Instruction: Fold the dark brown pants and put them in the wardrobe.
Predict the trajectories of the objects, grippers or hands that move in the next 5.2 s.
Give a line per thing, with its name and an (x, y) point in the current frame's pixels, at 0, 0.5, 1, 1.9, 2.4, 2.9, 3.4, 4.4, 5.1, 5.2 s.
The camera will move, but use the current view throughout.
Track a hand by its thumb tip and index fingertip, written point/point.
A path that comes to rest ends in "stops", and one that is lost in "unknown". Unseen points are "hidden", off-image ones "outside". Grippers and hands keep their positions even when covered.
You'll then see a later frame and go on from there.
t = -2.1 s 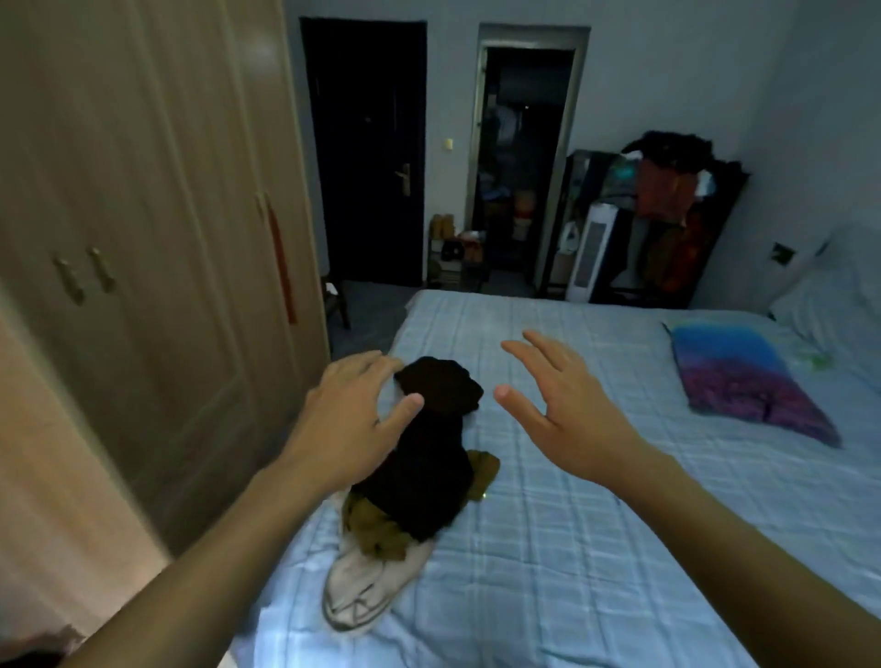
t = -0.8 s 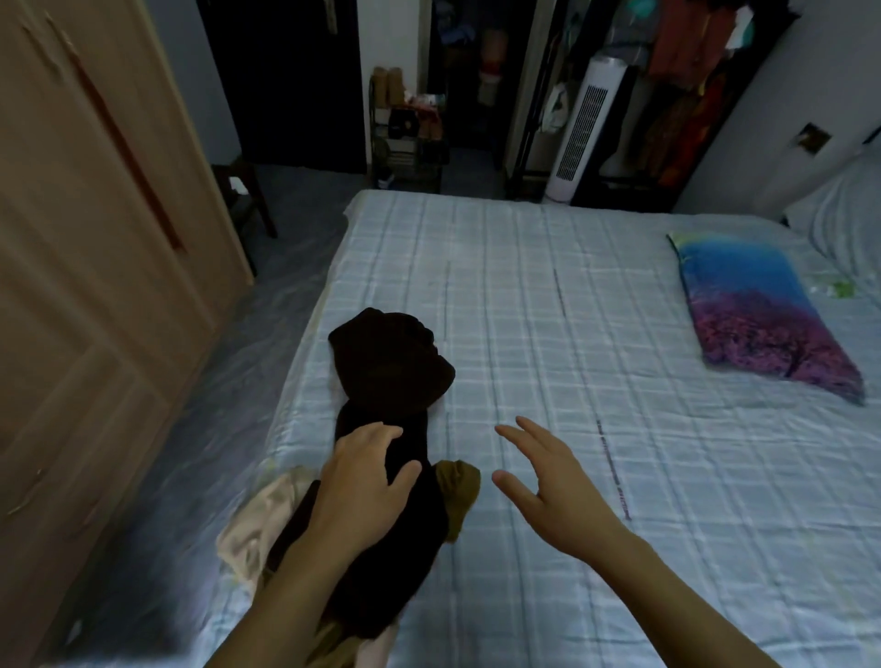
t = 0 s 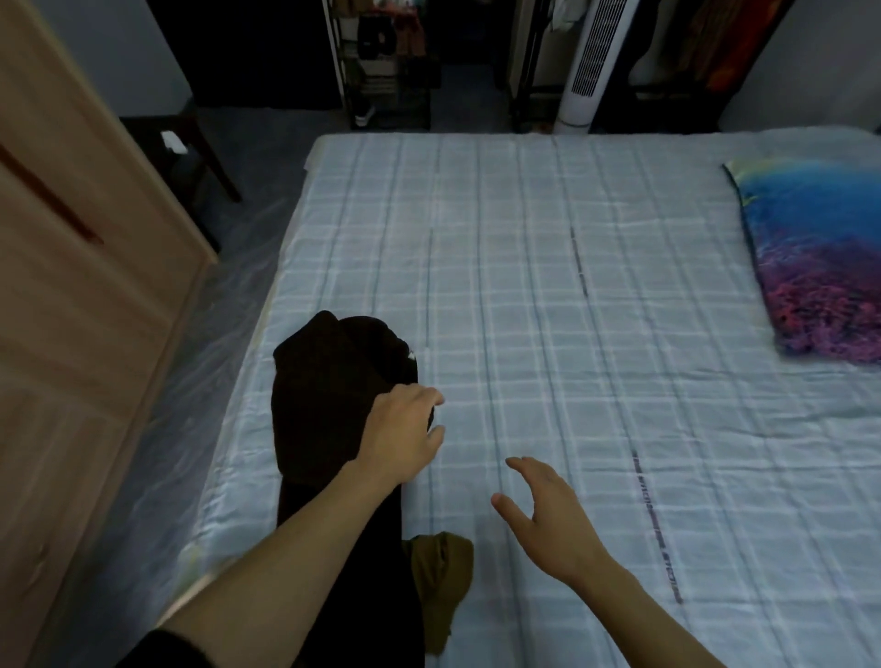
dark brown pants: (344, 448) (362, 487) (369, 567) (339, 629) outside (409, 631) (371, 625) (443, 649) (443, 653) outside
left hand: (444, 425)/(440, 396) (389, 456)/(394, 442) (400, 597)/(422, 582) outside outside outside outside outside outside outside
right hand: (495, 494)/(509, 455) (493, 520)/(504, 482) (471, 579)/(481, 474) (495, 659)/(484, 656) outside outside outside outside outside outside

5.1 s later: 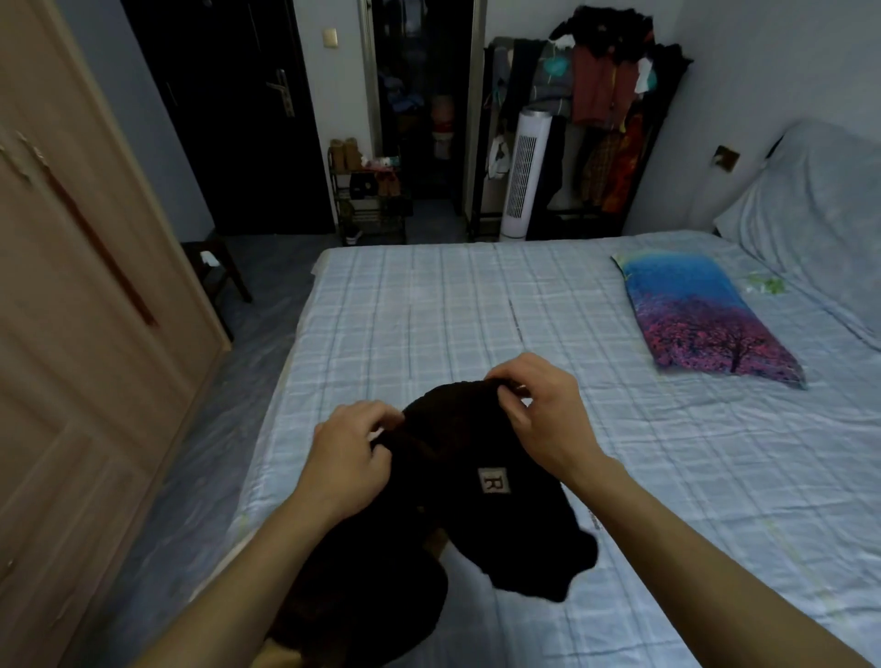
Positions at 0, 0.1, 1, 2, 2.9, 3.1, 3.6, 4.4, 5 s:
dark brown pants: (427, 496) (433, 506) (413, 461) (413, 478) (373, 464) (358, 470) (344, 466) (513, 527) outside
left hand: (381, 449)/(408, 425) (423, 442)/(434, 413) (427, 349)/(428, 347) (411, 355)/(409, 311) (349, 294)/(338, 293) (304, 303)/(294, 300) (203, 283)/(211, 287) (331, 488)/(295, 427) unknown
right hand: (503, 388)/(489, 384) (497, 383)/(484, 379) (474, 424)/(481, 386) (481, 346)/(466, 343) (494, 431)/(491, 423) (509, 439)/(489, 433) (490, 383)/(482, 343) (687, 315)/(696, 313) unknown

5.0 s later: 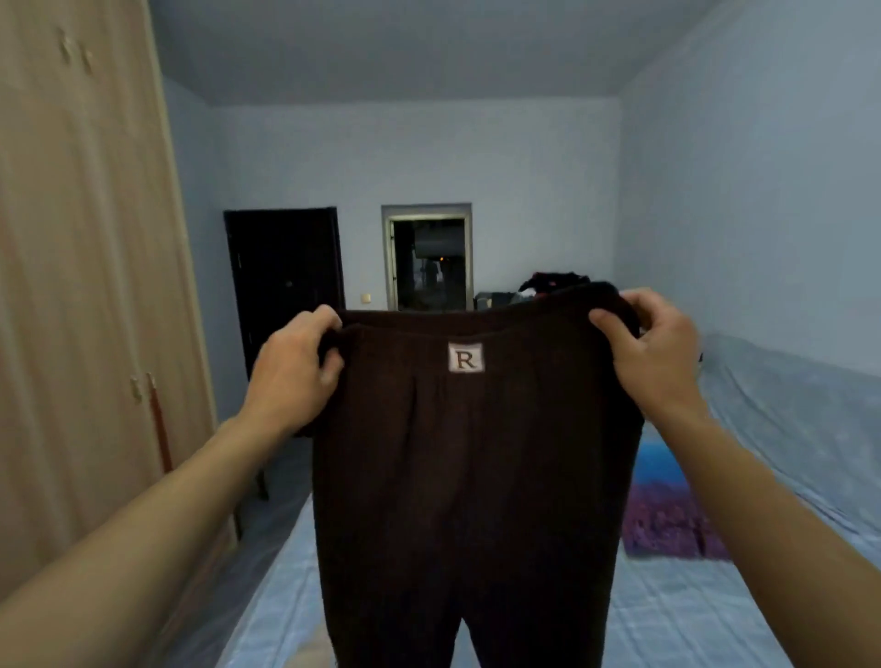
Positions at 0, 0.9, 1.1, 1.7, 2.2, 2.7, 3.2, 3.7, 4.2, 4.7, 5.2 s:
dark brown pants: (468, 482) (469, 545) (463, 565) (461, 643) outside outside outside (458, 583) (438, 463) (489, 517) (505, 553)
left hand: (334, 353)/(338, 337) (352, 444)/(346, 405) (362, 473)/(361, 463) (447, 503)/(440, 505) (450, 517)/(471, 534) (427, 657)/(445, 585) (437, 631)/(427, 584) (416, 472)/(403, 414) (438, 346)/(401, 278) (466, 389)/(449, 349) (465, 484)/(462, 456)
right hand: (594, 308)/(601, 307) (581, 377)/(583, 381) (563, 404)/(566, 409) (462, 492)/(470, 497) (448, 549)/(457, 518) (471, 559)/(471, 538) (518, 529)/(513, 509) (494, 448)/(505, 426) (500, 259)/(516, 243) (553, 343)/(558, 329) (557, 490)/(547, 455)

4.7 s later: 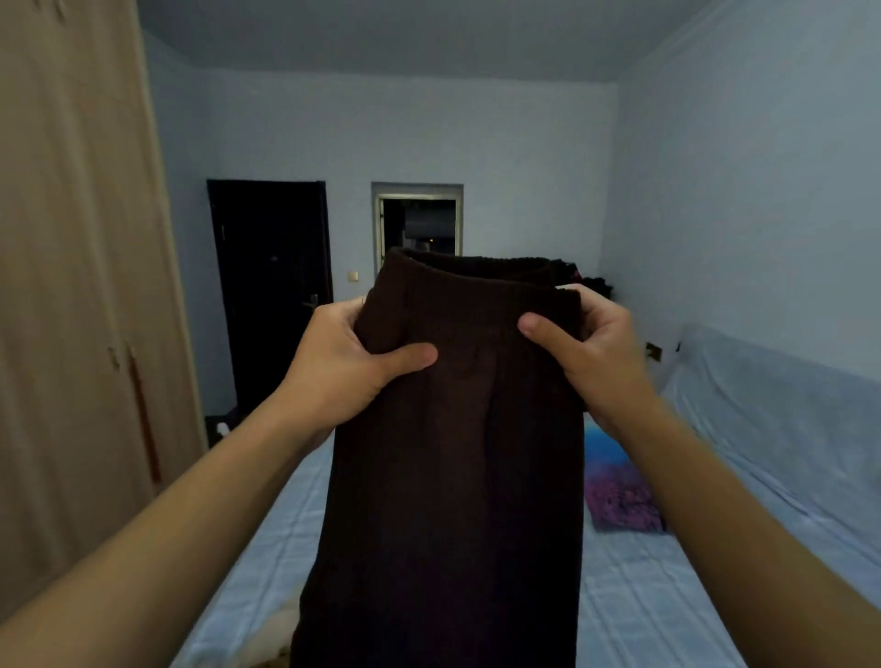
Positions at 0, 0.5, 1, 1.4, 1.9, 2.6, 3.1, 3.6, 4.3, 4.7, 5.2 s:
dark brown pants: (452, 475) (470, 513) (427, 399) (428, 360) (470, 628) outside outside outside (440, 607) (443, 604) (448, 619)
left hand: (436, 355)/(423, 317) (436, 449)/(434, 423) (410, 313)/(403, 289) (407, 286)/(397, 262) (426, 631)/(416, 588) outside outside outside/(397, 662) (421, 561)/(413, 537) (427, 559)/(421, 544) (442, 584)/(433, 568)
right hand: (522, 314)/(528, 301) (522, 457)/(516, 425) (468, 313)/(471, 299) (477, 287)/(481, 267) (522, 617)/(520, 587) outside outside outside/(497, 665) (475, 565)/(480, 550) (471, 563)/(476, 551) (454, 599)/(461, 575)

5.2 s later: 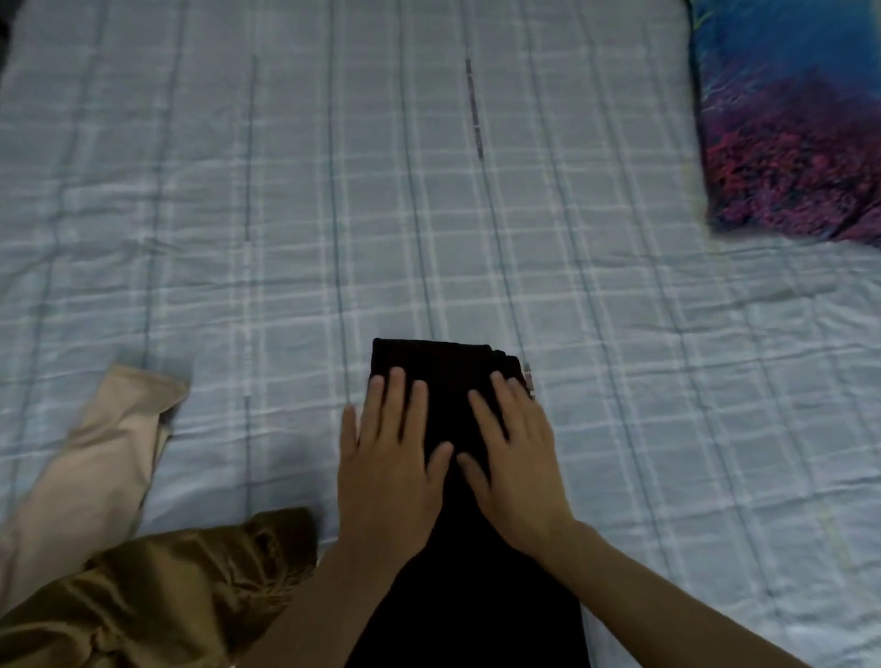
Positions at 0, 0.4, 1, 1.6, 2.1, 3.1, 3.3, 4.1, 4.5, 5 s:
dark brown pants: (457, 516) (442, 502) (453, 588) (450, 572) (450, 584) (447, 588) (454, 605) (465, 476) (453, 435) (450, 428)
left hand: (440, 435)/(413, 382) (431, 446)/(414, 397) (439, 528)/(421, 463) (423, 636)/(410, 567) outside/(410, 638) outside outside (473, 516)/(458, 445) (455, 411)/(442, 361) (461, 401)/(451, 350)
right hand: (465, 446)/(479, 390) (446, 450)/(455, 398) (465, 491)/(476, 430) (458, 638)/(472, 564) outside/(474, 642) outside outside (545, 412)/(535, 399) (488, 401)/(490, 355) (470, 426)/(480, 371)

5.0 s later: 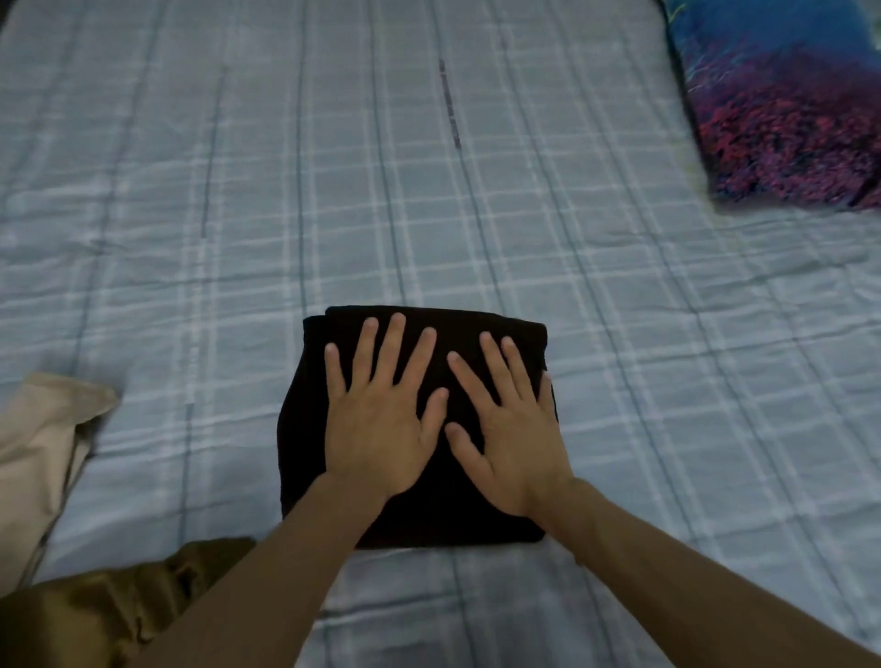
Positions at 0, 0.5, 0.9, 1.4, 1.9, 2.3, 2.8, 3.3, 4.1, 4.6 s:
dark brown pants: (427, 427) (419, 428) (426, 423) (425, 421) (416, 400) hidden hidden hidden hidden hidden
left hand: (438, 393)/(425, 335) (385, 576)/(401, 447) (366, 567)/(404, 446) (354, 468)/(394, 457) (249, 545)/(335, 450) unknown
right hand: (451, 423)/(459, 355) (450, 428)/(458, 358) (474, 548)/(460, 443) (504, 501)/(473, 440) (563, 539)/(523, 392) unknown

